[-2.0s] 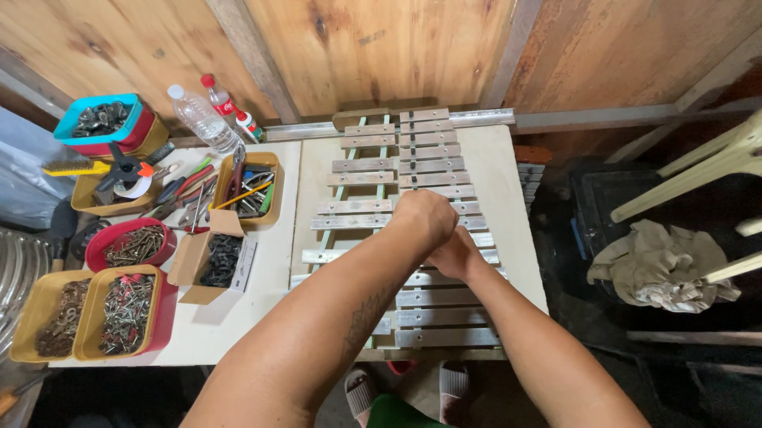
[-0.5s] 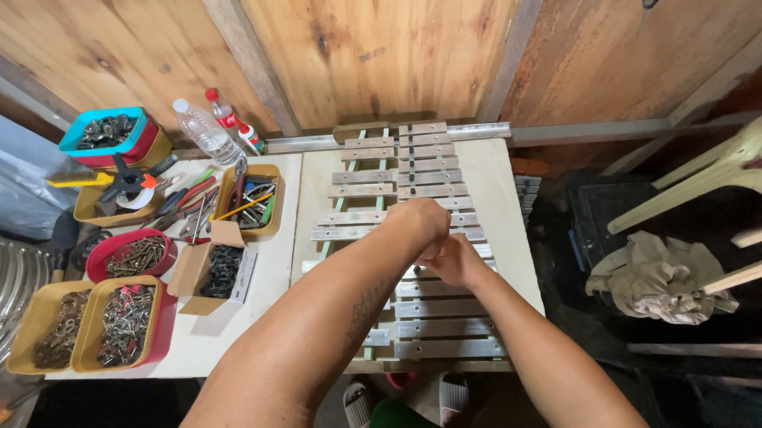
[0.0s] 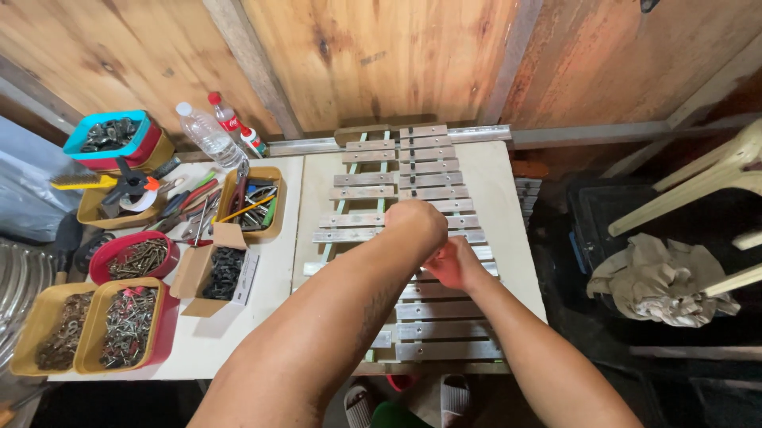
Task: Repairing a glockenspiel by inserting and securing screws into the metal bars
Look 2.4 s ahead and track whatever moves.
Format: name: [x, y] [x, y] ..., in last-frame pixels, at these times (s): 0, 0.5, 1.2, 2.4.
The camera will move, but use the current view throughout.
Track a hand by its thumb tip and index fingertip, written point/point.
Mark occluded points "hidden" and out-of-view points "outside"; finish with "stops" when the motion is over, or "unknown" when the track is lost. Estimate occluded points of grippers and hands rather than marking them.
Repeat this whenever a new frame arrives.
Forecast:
red-handled screwdriver: [433, 253] hidden hidden [417, 227]
left hand: [437, 232]/[430, 230] [441, 240]/[438, 240] [448, 243]/[440, 238] [407, 215]/[405, 221]
right hand: [423, 259]/[437, 266] [427, 262]/[440, 266] [427, 259]/[436, 268] [436, 274]/[427, 265]

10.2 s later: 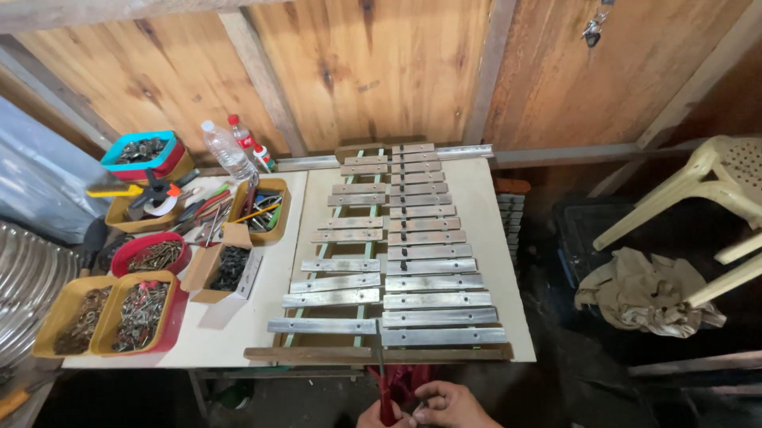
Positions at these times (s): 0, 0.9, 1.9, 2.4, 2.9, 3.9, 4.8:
red-handled screwdriver: [385, 386] [334, 327] [335, 318] [348, 315] stops
left hand: [417, 416]/[398, 417] [321, 355]/[328, 334] [329, 336]/[324, 317] [341, 331]/[338, 314] stops
right hand: [418, 411]/[417, 395] [422, 287]/[425, 281] [489, 274]/[493, 268] [492, 285]/[497, 281] stops

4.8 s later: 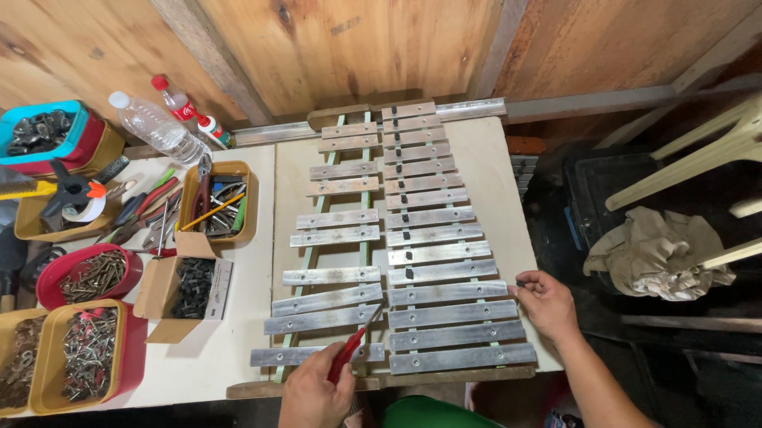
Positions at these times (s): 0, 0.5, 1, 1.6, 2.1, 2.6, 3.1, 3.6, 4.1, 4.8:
red-handled screwdriver: [352, 345] [347, 344] [338, 356] [337, 356] [349, 341] [378, 321] [400, 306] hidden hidden [442, 278]
black screw: hidden [442, 286] [419, 286] [417, 288] [416, 288] [417, 286] [415, 288] hidden hidden hidden
left hand: [348, 367]/[341, 343] [340, 373]/[330, 347] [331, 388]/[322, 360] [329, 390]/[321, 362] [341, 373]/[338, 346] [371, 344]/[372, 318] [388, 315]/[380, 313] [417, 287]/[412, 284] [424, 277]/[424, 276] [422, 289]/[422, 279]
right hand: [512, 288]/[516, 280] [442, 293]/[441, 282] [419, 291]/[417, 283] [417, 293]/[416, 285] [417, 294]/[414, 279] [417, 295]/[413, 280] [417, 296]/[411, 283] [423, 294]/[428, 294] [426, 293]/[433, 294] [419, 288]/[430, 298]

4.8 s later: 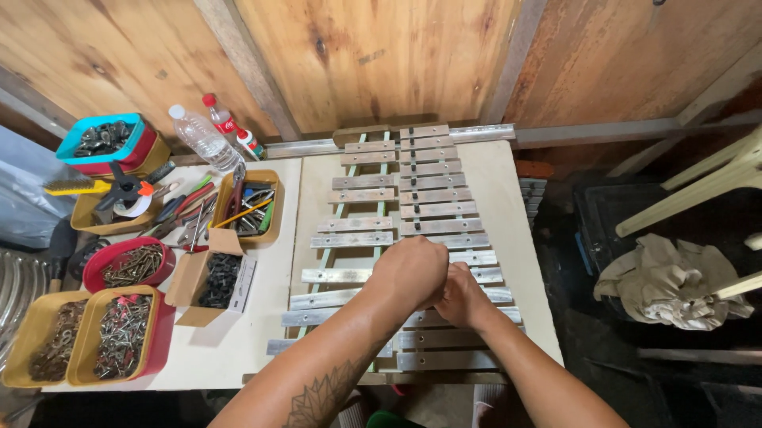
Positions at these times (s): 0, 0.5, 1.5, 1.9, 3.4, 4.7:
red-handled screwdriver: [445, 276] [443, 280] [437, 292] [434, 288] hidden [439, 288]

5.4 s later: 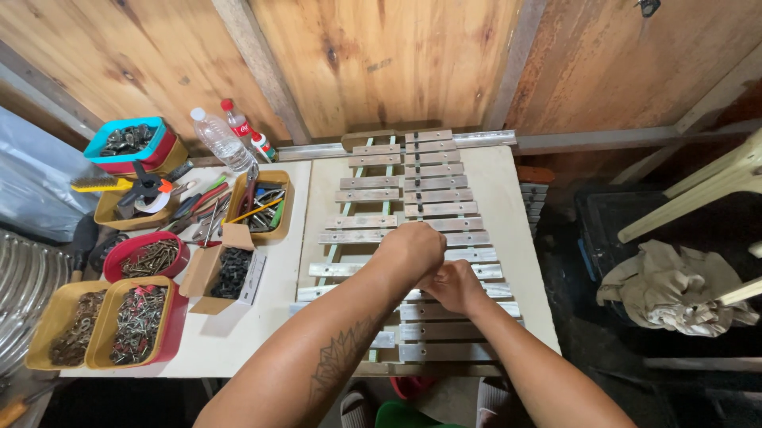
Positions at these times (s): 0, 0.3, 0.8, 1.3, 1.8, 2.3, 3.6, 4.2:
left hand: [434, 248]/[434, 255] [436, 261]/[433, 263] [451, 248]/[442, 256] [438, 252]/[426, 256] [444, 253]/[440, 256] [420, 291]/[420, 272] [438, 257]/[435, 254] [433, 270]/[425, 263]

